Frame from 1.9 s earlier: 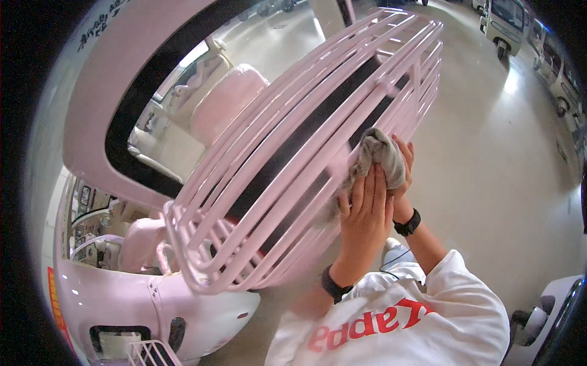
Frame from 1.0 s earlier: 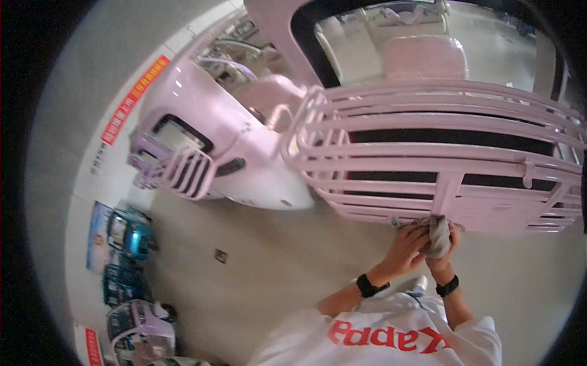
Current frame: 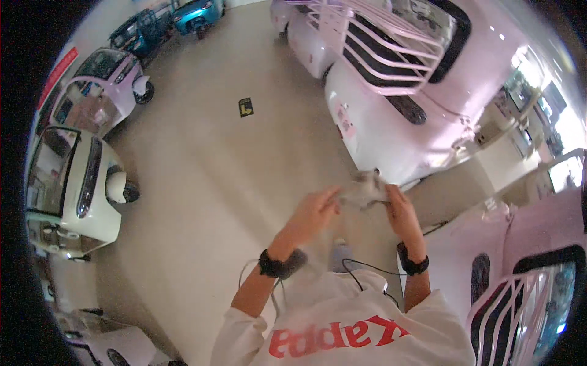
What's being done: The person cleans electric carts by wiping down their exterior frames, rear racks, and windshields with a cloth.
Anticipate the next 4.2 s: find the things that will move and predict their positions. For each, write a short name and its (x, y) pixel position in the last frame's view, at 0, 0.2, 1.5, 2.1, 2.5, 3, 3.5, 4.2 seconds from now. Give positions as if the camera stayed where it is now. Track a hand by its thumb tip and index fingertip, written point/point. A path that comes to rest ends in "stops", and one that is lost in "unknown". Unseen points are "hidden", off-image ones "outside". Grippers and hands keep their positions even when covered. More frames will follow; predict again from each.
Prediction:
gray cleaning cloth: (363, 190) (306, 149) (342, 9) (327, 4) (318, 0) outside outside outside
left hand: (338, 204)/(342, 193) (276, 153)/(281, 146) (340, 13)/(347, 3) (326, 7)/(329, 3) (317, 3)/(324, 1) outside/(320, 1) (306, 0)/(316, 1) outside
right hand: (390, 200)/(393, 183) (337, 154)/(335, 144) (334, 13)/(348, 6) (323, 5)/outside (314, 0)/outside outside outside outside

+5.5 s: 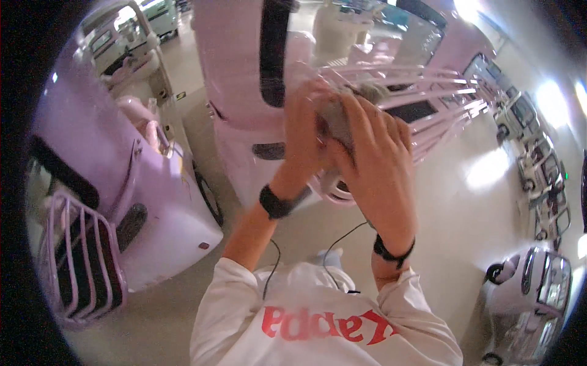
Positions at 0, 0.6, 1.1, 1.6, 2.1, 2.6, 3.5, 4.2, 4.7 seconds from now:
gray cleaning cloth: (338, 117) (332, 140) (362, 176) (329, 101) (324, 112) (391, 162) (341, 137) (363, 179) (360, 157)
left hand: (347, 125)/(334, 92) (342, 103)/(337, 77) (370, 143)/(376, 108) (351, 112)/(340, 74) (315, 143)/(311, 119) (390, 194)/(401, 159) (302, 91)/(304, 78) (424, 180)/(420, 146) (409, 168)/(406, 148)
right hand: (340, 139)/(350, 99) (331, 103)/(330, 66) (370, 154)/(384, 104) (323, 109)/(340, 69) (316, 158)/(314, 127) (388, 184)/(402, 155) (298, 101)/(308, 85) (414, 151)/(418, 139) (415, 149)/(419, 135)

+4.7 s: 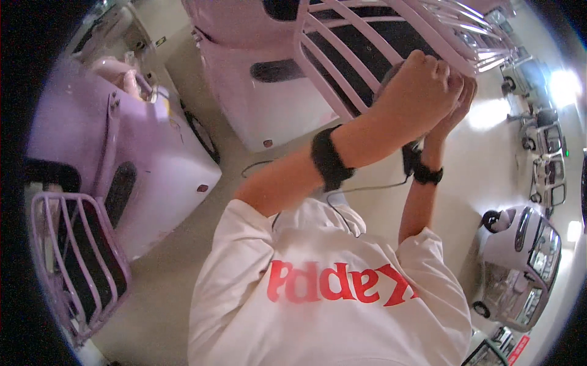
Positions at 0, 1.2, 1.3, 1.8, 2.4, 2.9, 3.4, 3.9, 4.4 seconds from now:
gray cleaning cloth: (389, 81) (355, 83) (378, 104) (386, 111) (376, 97) (379, 94) (387, 108) (417, 104) (374, 102)
left hand: (447, 100)/(445, 78) (357, 94)/(357, 63) (380, 119)/(382, 83) (426, 111)/(431, 90) (360, 137)/(377, 99) (365, 57)/(367, 37) (356, 124)/(366, 83) (351, 59)/(358, 44) (372, 71)/(375, 61)
right hand: (454, 82)/(454, 68) (358, 105)/(368, 85) (382, 117)/(389, 97) (447, 80)/(440, 75) (389, 113)/(404, 91) (437, 83)/(435, 75) (410, 123)/(416, 104) (358, 78)/(365, 63) (404, 81)/(401, 75)

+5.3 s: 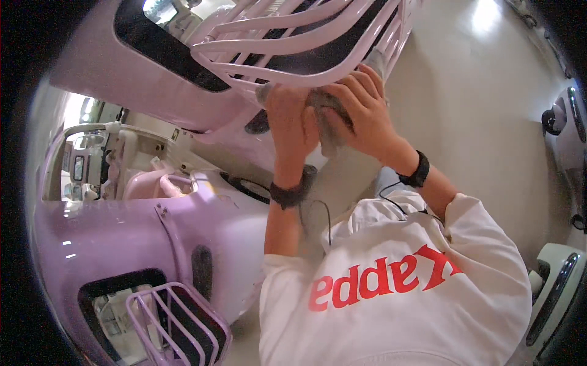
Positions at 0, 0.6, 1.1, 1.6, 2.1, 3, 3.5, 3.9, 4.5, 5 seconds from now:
gray cleaning cloth: (325, 110) (351, 109) (323, 96) (282, 96) (360, 86) (325, 116) (332, 110) (313, 110) (348, 124) (389, 96)
left hand: (307, 111)/(302, 89) (344, 110)/(339, 85) (312, 118)/(294, 97) (276, 105)/(258, 86) (382, 106)/(363, 84) (269, 99)/(267, 93) (329, 138)/(311, 119) (292, 123)/(286, 108) (347, 145)/(340, 124) (384, 128)/(386, 108)
right hand: (330, 118)/(325, 84) (355, 93)/(347, 74) (322, 141)/(313, 118) (286, 127)/(283, 103) (384, 80)/(379, 69) (280, 120)/(272, 98) (341, 152)/(323, 135) (319, 151)/(303, 130) (360, 141)/(355, 110) (390, 83)/(382, 71)

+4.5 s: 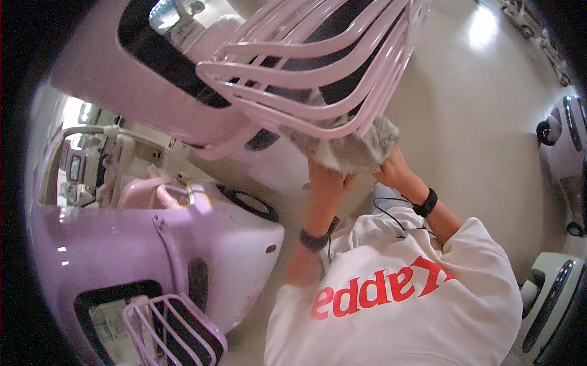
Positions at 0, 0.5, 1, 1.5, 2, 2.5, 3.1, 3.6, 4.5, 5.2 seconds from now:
gray cleaning cloth: (349, 146) (389, 117) (376, 56) (388, 19) (393, 13) (392, 28) (362, 76) (366, 34) (396, 3) (413, 2)
left hand: (347, 166)/(341, 146) (383, 149)/(386, 130) (394, 117)/(390, 105) (400, 20)/(379, 14) (388, 6)/(372, 8) outside/(365, 3) (383, 80)/(369, 71) (375, 22)/(362, 23) outside (421, 13)/outside
right hand: (360, 163)/(356, 132) (391, 105)/(383, 92) (386, 36)/(370, 22) (381, 13)/outside (389, 14)/outside (389, 25)/(387, 17) (385, 83)/(379, 76) (387, 54)/(380, 38) outside outside

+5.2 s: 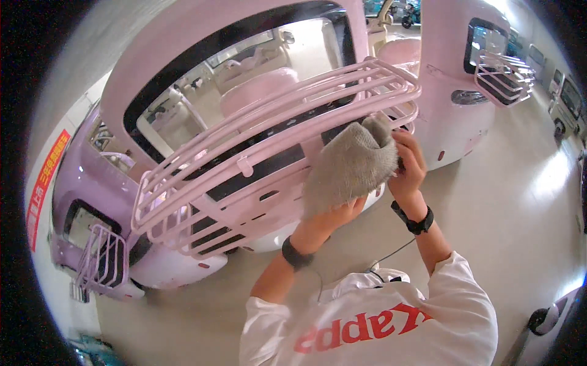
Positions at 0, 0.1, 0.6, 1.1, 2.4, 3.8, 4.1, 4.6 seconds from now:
gray cleaning cloth: (353, 163) (336, 144) (343, 140) (337, 116) (226, 176) (343, 112) (300, 90) (322, 118)
left hand: (358, 180)/(357, 155) (347, 170)/(337, 143) (335, 98)/(325, 121) (394, 89)/(371, 78) (173, 181)/(175, 185) (291, 111)/(285, 106) (255, 81)/(251, 61) (306, 108)/(294, 106)
right hand: (390, 148)/(388, 139) (389, 136)/(389, 124) (337, 106)/(342, 106) (399, 78)/(396, 75) (185, 192)/(198, 183) (362, 39)/(355, 35) (338, 36)/(335, 28) (328, 101)/(325, 101)

